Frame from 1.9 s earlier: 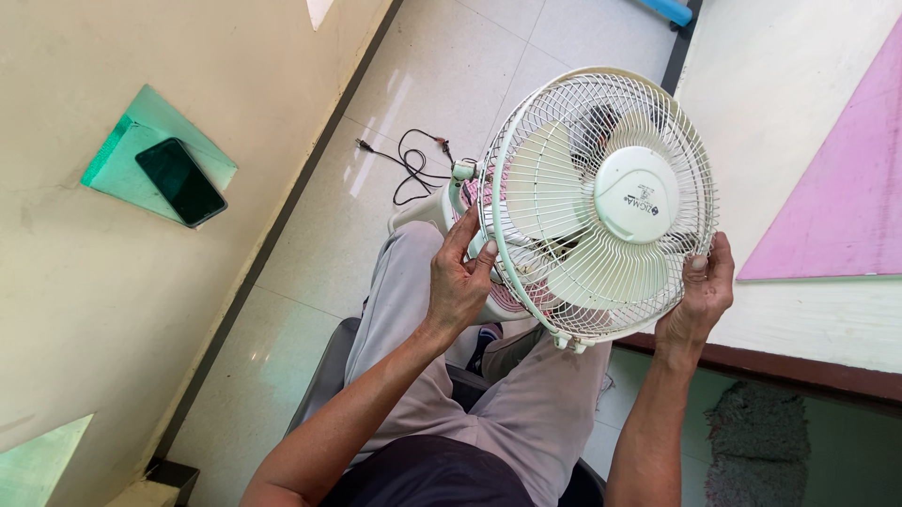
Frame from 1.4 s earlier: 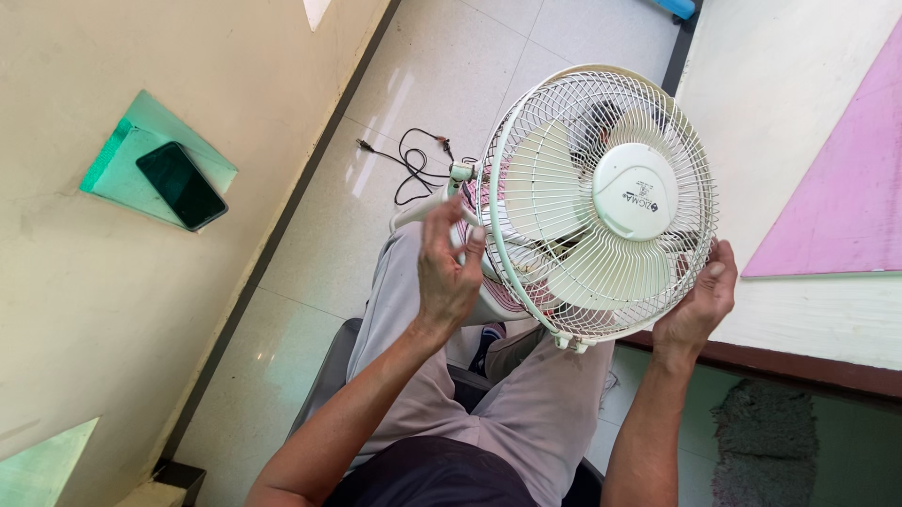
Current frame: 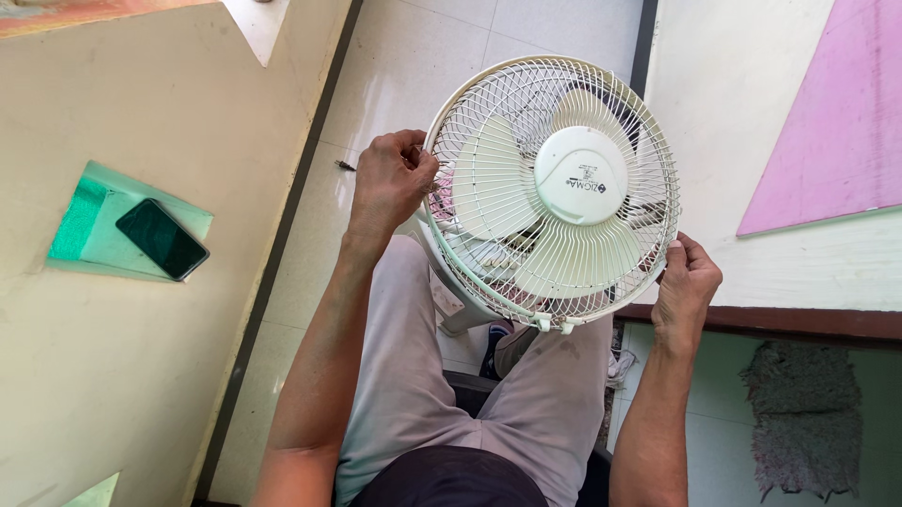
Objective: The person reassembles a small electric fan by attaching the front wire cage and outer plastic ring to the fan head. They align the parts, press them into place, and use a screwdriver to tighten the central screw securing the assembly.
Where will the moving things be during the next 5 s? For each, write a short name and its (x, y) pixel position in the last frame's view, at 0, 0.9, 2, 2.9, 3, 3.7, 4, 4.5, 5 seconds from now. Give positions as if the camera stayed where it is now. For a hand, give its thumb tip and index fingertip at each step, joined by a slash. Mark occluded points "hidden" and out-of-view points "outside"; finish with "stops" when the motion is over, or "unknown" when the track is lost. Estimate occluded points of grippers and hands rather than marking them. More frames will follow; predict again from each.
white wire front fan cage: (567, 183) (567, 182) (572, 188) (573, 187) (573, 186) (563, 187) (561, 188) (555, 184) (547, 182)
white plastic retaining ring: (550, 192) (551, 188) (557, 190) (559, 188) (560, 187) (551, 189) (544, 192) (537, 191) (530, 185)
left hand: (424, 160)/(426, 144) (430, 217)/(430, 179) (447, 257)/(423, 204) (455, 266)/(439, 223) (455, 264)/(438, 225) (431, 225)/(426, 210) (436, 225)/(436, 215) (432, 216)/(436, 216) (431, 219)/(436, 225)
right hand: (674, 241)/(668, 233) (673, 239)/(662, 230) (679, 246)/(656, 237) (681, 245)/(658, 235) (680, 245)/(657, 235) (706, 203)/(722, 179) (539, 85)/(534, 59) (486, 68)/(484, 67) (641, 57)/(626, 54)

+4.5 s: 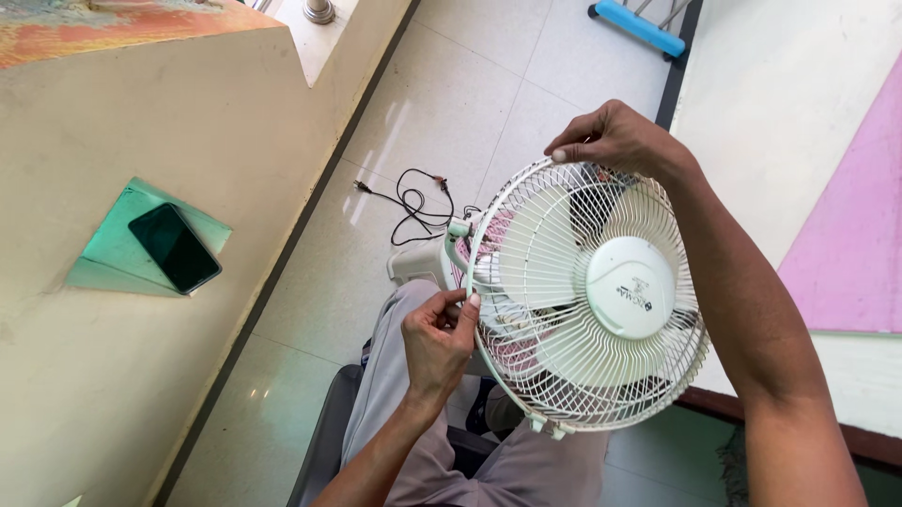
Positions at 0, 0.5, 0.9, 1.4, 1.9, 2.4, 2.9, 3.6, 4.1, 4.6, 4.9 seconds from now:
left hand: (476, 298)/(477, 294) (471, 297)/(473, 301) (473, 298)/(467, 280) (473, 291)/(471, 257) (472, 293)/(473, 263) (472, 295)/(469, 267) (477, 296)/(470, 269) (483, 292)/(473, 256) (487, 294)/(475, 268) (492, 305)/(482, 272) (487, 284)/(476, 256)
right hand: (555, 157)/(549, 151) (709, 184)/(689, 172) (729, 280)/(702, 252) (716, 262)/(699, 245) (656, 166)/(644, 169) (623, 160)/(617, 166) (631, 151)/(614, 163) (625, 148)/(615, 159) (695, 170)/(690, 157) (710, 272)/(706, 256) (705, 253)/(692, 243)

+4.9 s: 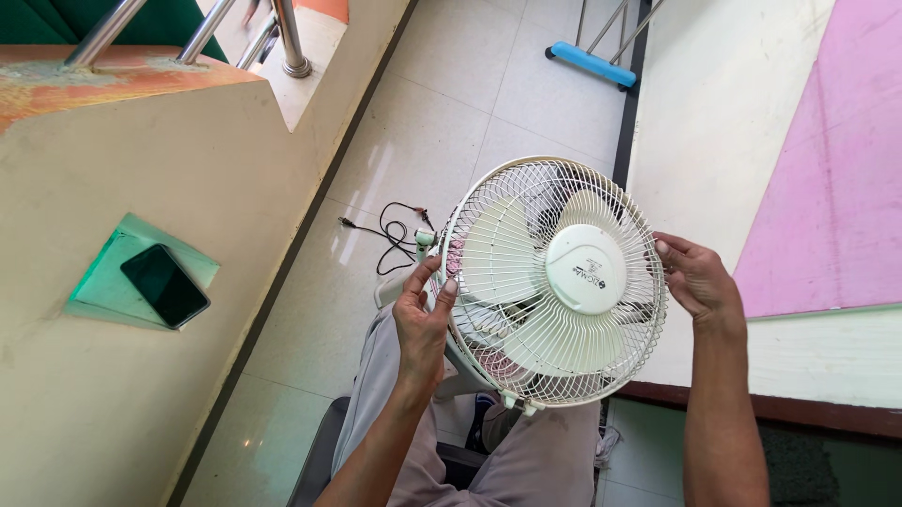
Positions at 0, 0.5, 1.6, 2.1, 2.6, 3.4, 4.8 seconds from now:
white wire front fan cage: (568, 276) (567, 271) (554, 284) (553, 280) (555, 279) (547, 279) (562, 275)
white plastic retaining ring: (552, 282) (551, 276) (548, 288) (558, 279) (557, 278) (277, 176) (225, 358)
left hand: (455, 283)/(446, 261) (484, 229)/(441, 218) (543, 158)/(540, 159) (558, 138)/(549, 143) (556, 139)/(553, 141) (405, 181)/(390, 205) (451, 285)/(430, 245)
right hand: (661, 240)/(650, 234) (659, 238)/(647, 235) (655, 253)/(645, 244) (649, 250)/(657, 248) (651, 249)/(654, 244) (648, 230)/(644, 210) (655, 261)/(650, 234)

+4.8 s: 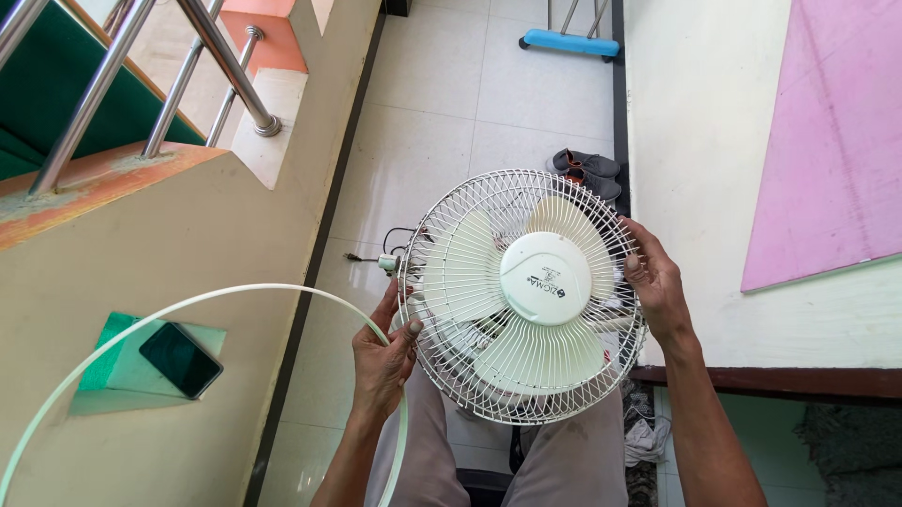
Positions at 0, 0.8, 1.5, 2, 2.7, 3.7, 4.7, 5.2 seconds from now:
white plastic retaining ring: (202, 444) (193, 436) (196, 440) (199, 437) (207, 428) (237, 418) (275, 406) (275, 399)
left hand: (419, 322)/(397, 283) (419, 312)/(407, 282) (417, 316)/(408, 292) (417, 314)/(408, 284) (425, 316)/(406, 285) (428, 306)/(407, 273) (424, 304)/(407, 275) (405, 300)/(395, 271)
right hand: (626, 256)/(624, 223) (620, 257)/(631, 226) (619, 256)/(631, 224) (616, 253)/(627, 224) (617, 256)/(629, 230) (619, 256)/(630, 230) (627, 257)/(628, 231) (687, 294)/(662, 272)

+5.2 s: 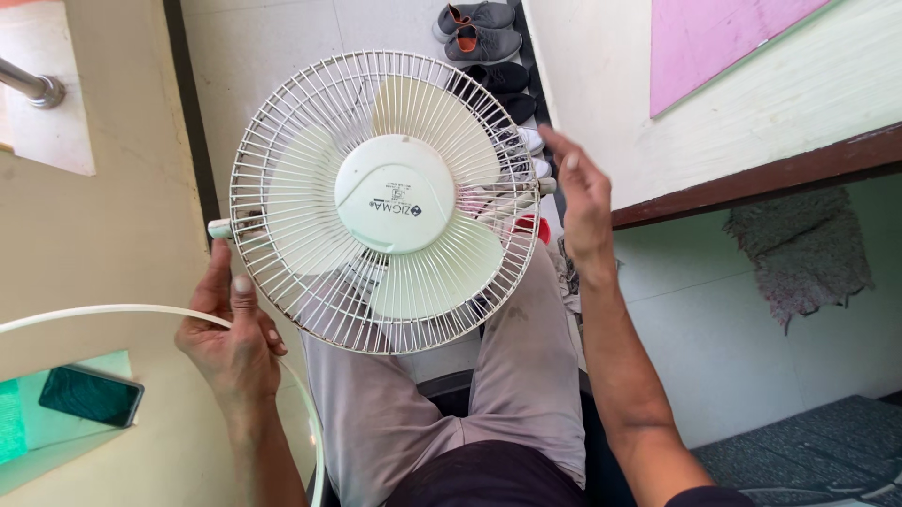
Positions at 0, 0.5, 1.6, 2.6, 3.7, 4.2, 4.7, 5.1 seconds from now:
white plastic retaining ring: (106, 451) outside (235, 197) (391, 203) (388, 209) (386, 198) (387, 161) (355, 351)
left hand: (244, 277)/(226, 246) (27, 325)/(81, 323) (240, 94)/(258, 98) (258, 121)/(276, 121) (248, 126)/(268, 125) (281, 62)/(295, 71) (216, 21)/(256, 32) (179, 310)/(208, 293)
right hand: (568, 154)/(543, 135) (491, 451)/(453, 389) (534, 279)/(527, 259) (526, 274)/(537, 245) (529, 267)/(536, 246) (503, 323)/(505, 304) (499, 330)/(497, 307) (511, 181)/(519, 117)

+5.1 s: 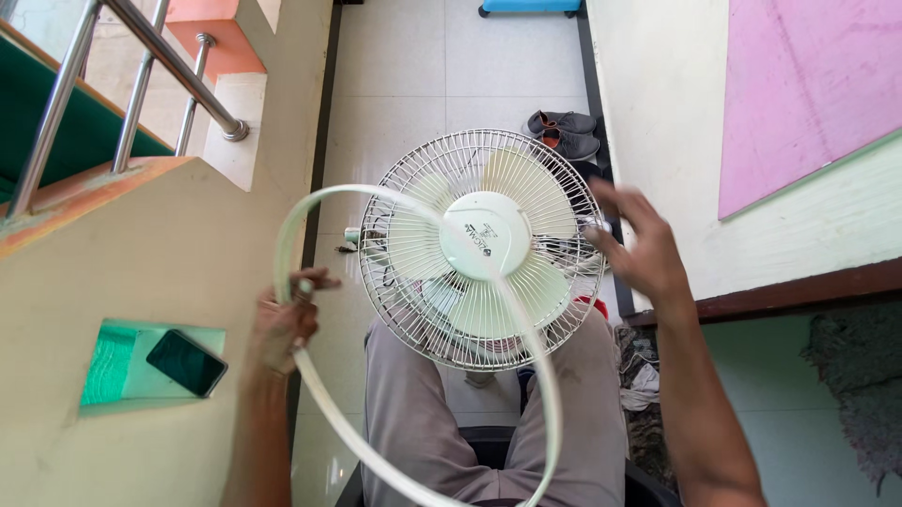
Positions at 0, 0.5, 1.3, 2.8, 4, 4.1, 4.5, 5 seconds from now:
white wire front fan cage: (483, 244) (478, 235) (479, 236) (482, 219) (486, 232) (488, 231) (480, 239) (479, 242)
white plastic retaining ring: (420, 352) (415, 366) (480, 277) (451, 154) (497, 200) (498, 199) (459, 200) (476, 292)
left hand: (304, 281)/(324, 275) (345, 303)/(367, 289) (367, 314)/(371, 309) (340, 188)/(346, 183) (398, 147)/(399, 150) (399, 147)/(400, 151) (344, 165)/(352, 160) (371, 271)/(356, 246)
right hand: (581, 232)/(595, 186) (512, 292)/(430, 211) (496, 166)/(506, 132) (564, 196)/(600, 166) (559, 244)/(613, 246) (561, 244)/(613, 249) (553, 260)/(607, 228) (535, 253)/(570, 196)

